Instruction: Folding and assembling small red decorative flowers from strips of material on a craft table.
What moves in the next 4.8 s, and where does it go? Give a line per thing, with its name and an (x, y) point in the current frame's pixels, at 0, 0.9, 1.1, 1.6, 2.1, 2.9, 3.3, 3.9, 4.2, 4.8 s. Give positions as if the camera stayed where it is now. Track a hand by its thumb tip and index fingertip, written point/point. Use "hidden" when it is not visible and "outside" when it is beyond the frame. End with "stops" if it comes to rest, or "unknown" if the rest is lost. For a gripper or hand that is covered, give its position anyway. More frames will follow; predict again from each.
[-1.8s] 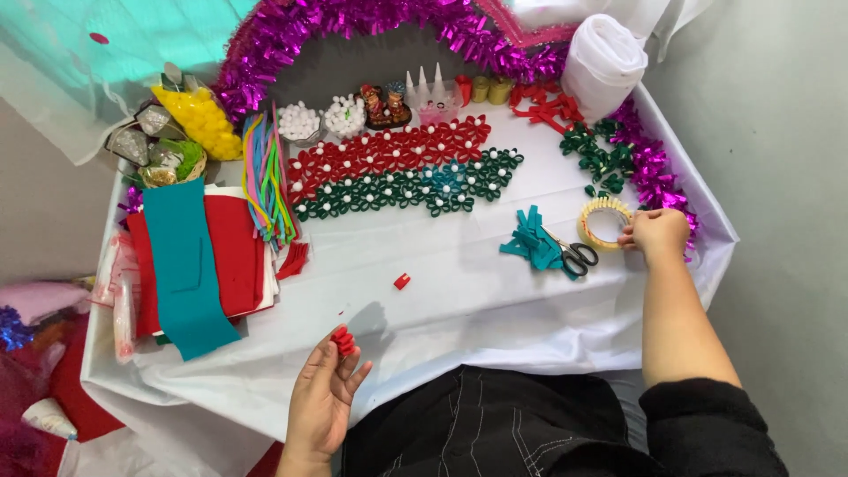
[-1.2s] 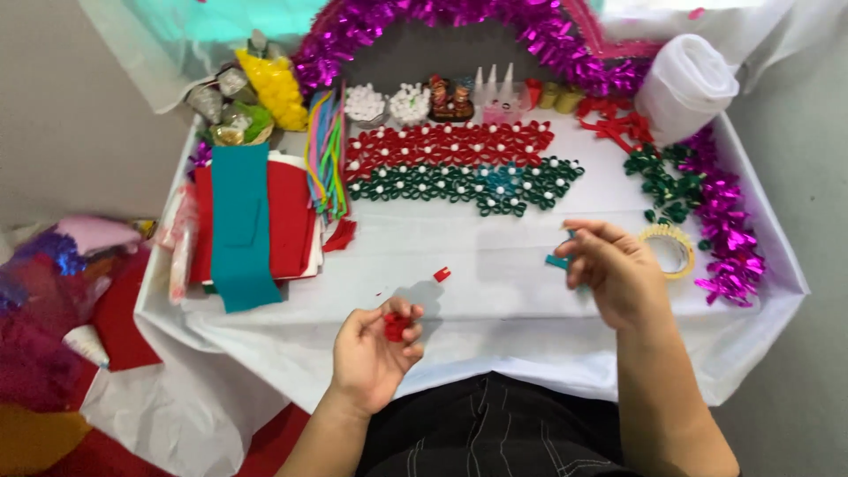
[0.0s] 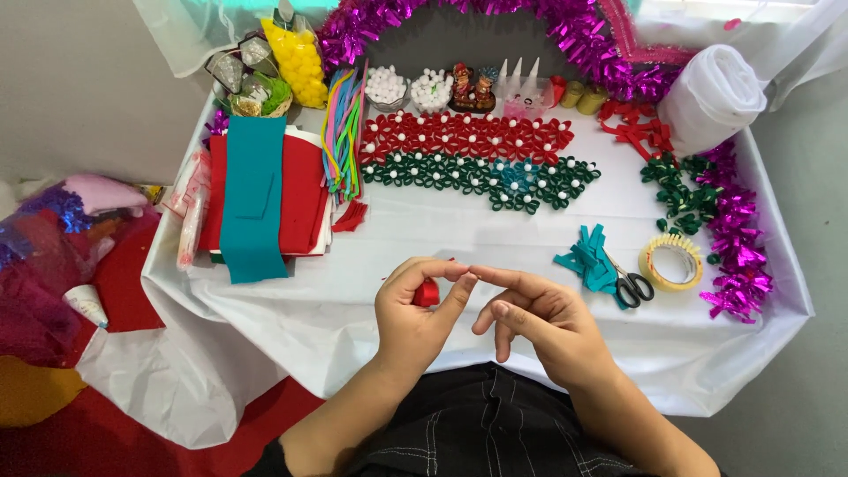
red felt loop bunch (flower): (425, 293) (443, 306) (445, 308) (458, 287) (482, 303) (493, 327) (492, 327) (485, 322) (469, 310) (443, 296)
left hand: (475, 276)/(466, 271) (497, 305)/(483, 303) (496, 309)/(486, 304) (458, 292)/(473, 254) (491, 319)/(475, 252) (501, 343)/(495, 307) (500, 341)/(494, 308) (490, 327)/(482, 307) (474, 318)/(463, 303) (448, 305)/(435, 291)
right hand: (496, 308)/(476, 271) (499, 308)/(495, 296) (502, 308)/(498, 306) (509, 308)/(502, 310) (503, 334)/(499, 330) (508, 320)/(502, 318) (509, 326)/(502, 321) (508, 335)/(492, 311) (513, 295)/(505, 269) (454, 283)/(461, 271)

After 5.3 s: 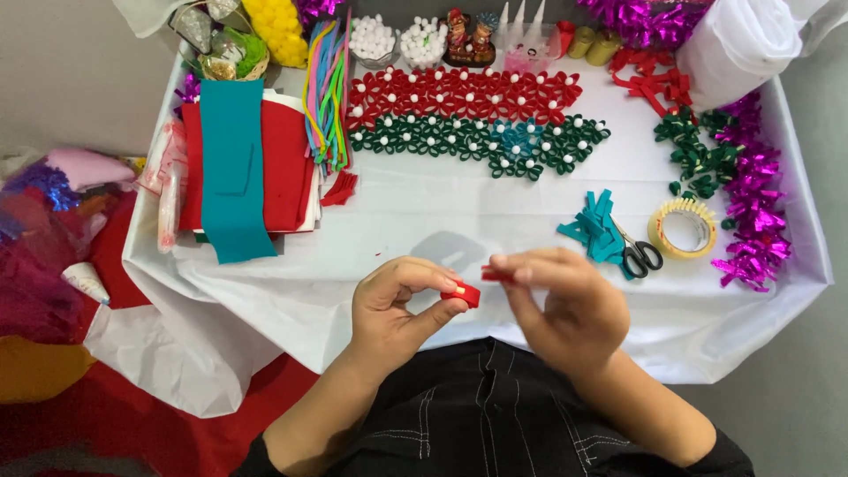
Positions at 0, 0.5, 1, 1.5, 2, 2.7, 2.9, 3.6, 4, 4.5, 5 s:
red felt loop bunch (flower): (462, 294) (474, 306) (470, 308) (502, 304) (501, 316) (496, 317) (496, 317) (496, 311) stops
small red felt loop: (496, 274) (484, 303) hidden hidden hidden hidden hidden hidden hidden hidden hidden
left hand: (465, 302)/(452, 288) (485, 322)/(466, 302) (483, 325)/(463, 296) (495, 332)/(483, 271) (499, 330)/(490, 299) (487, 318)/(492, 278) (491, 320)/(493, 288) stops
right hand: (496, 283)/(511, 279) (496, 329)/(508, 336) (500, 332)/(511, 339) (493, 316)/(544, 312) (502, 328)/(513, 310) (508, 327)/(514, 307) (511, 323)/(509, 295) (514, 310)/(502, 285) (502, 313)/(508, 289) (505, 310)/(509, 296) (500, 311)/(501, 303)

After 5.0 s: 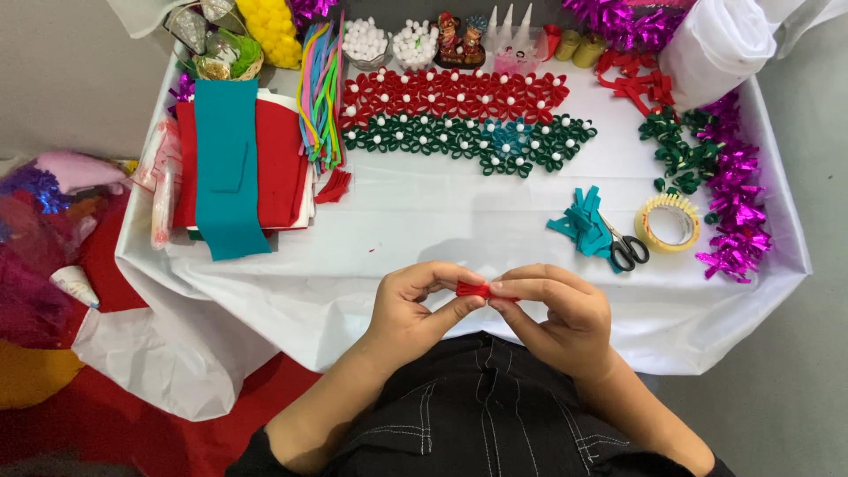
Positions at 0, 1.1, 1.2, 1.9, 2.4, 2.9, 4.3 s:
red felt loop bunch (flower): (485, 291) (487, 293) (486, 293) (488, 295) (476, 293) (464, 288) (483, 271)
left hand: (485, 301)/(480, 279) (493, 304)/(487, 286) (493, 300)/(487, 284) (495, 303)/(495, 279) (482, 305)/(478, 284) (470, 301)/(466, 279) (496, 280)/(488, 258)
right hand: (490, 296)/(490, 288) (497, 301)/(505, 295) (495, 299)/(506, 296) (493, 302)/(514, 280) (694, 223)/(687, 227) (694, 221)/(691, 228) (489, 274)/(495, 268)

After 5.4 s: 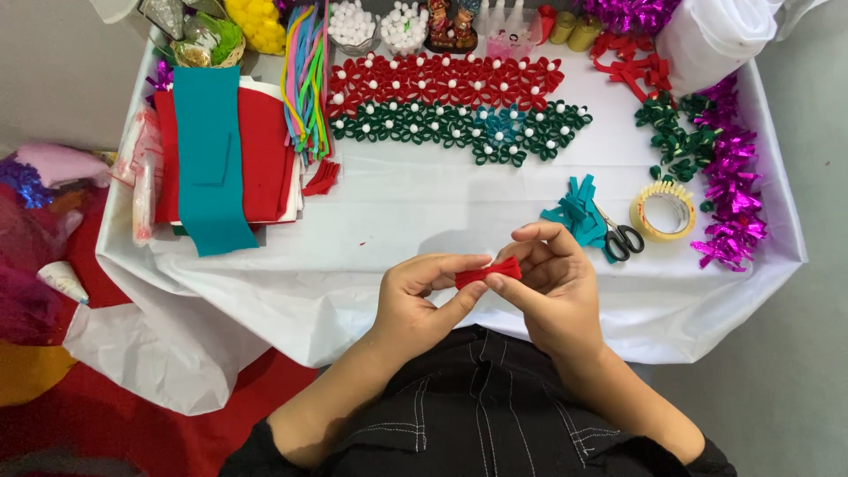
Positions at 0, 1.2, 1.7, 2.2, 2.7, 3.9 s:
red felt loop bunch (flower): (488, 274) (474, 254) (468, 232) stops
left hand: (487, 286)/(485, 257) (478, 265)/(463, 251) (463, 232)/(466, 226) (464, 238)/(469, 234) (461, 238)/(466, 236) (462, 232)/(462, 231)
right hand: (486, 279)/(518, 236) (498, 283)/(499, 267) (472, 244)/(473, 237) (479, 246)/(483, 240) (477, 247)/(481, 241) (504, 315)/(507, 323)

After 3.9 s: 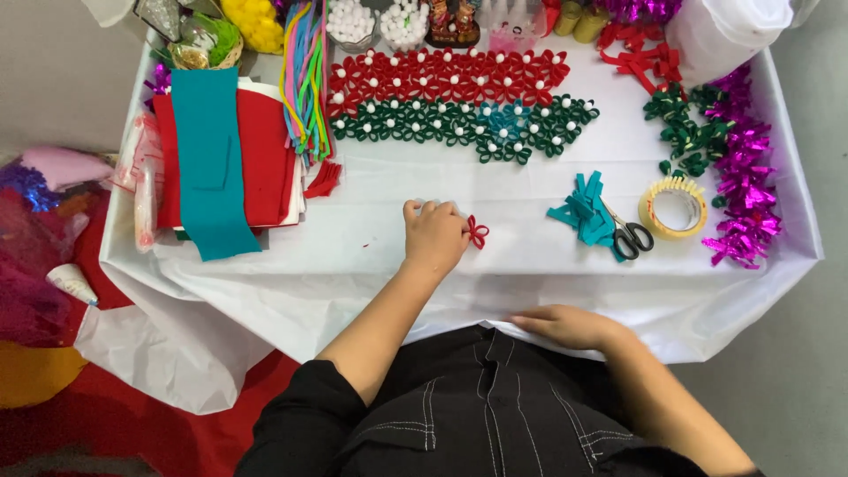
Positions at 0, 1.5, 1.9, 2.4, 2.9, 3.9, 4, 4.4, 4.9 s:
red felt loop bunch (flower): (474, 232) (469, 234) (470, 236) (470, 233) (470, 230) (469, 233) (468, 231) (457, 225) (455, 227)
left hand: (465, 233)/(465, 231) (456, 232)/(463, 225) (455, 233)/(461, 232) (460, 229)/(460, 223) (462, 228)/(457, 232) (446, 228)/(456, 230) (443, 225)/(452, 228) (439, 222)/(445, 215) (428, 226)/(428, 218)
right hand: (509, 318)/(513, 324) (482, 235)/(474, 222) (479, 236)/(473, 228) (487, 231)/(483, 232) (481, 238)/(479, 235) (480, 233)/(482, 234) (481, 236)/(480, 235) (476, 221)/(472, 218) (475, 223)/(460, 215)

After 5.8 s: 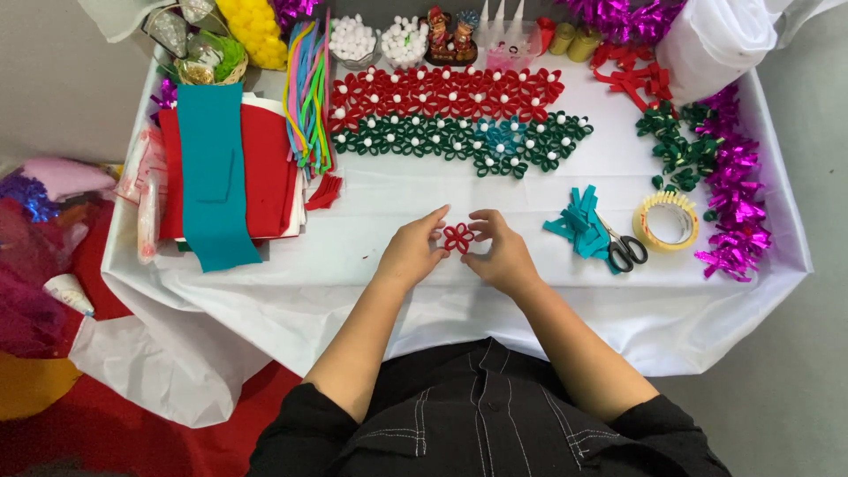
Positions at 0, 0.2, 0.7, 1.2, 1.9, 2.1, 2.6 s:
left hand: (444, 257)/(444, 207) (448, 254)/(442, 211) (447, 257)/(440, 209) (440, 240)/(427, 207) (417, 214)/(424, 210) (413, 216)/(422, 212) (421, 209)/(460, 195)
right hand: (465, 262)/(472, 219) (473, 252)/(473, 217) (469, 255)/(473, 214) (477, 232)/(488, 204) (474, 230)/(482, 198) (477, 230)/(484, 198) (467, 223)/(473, 195)

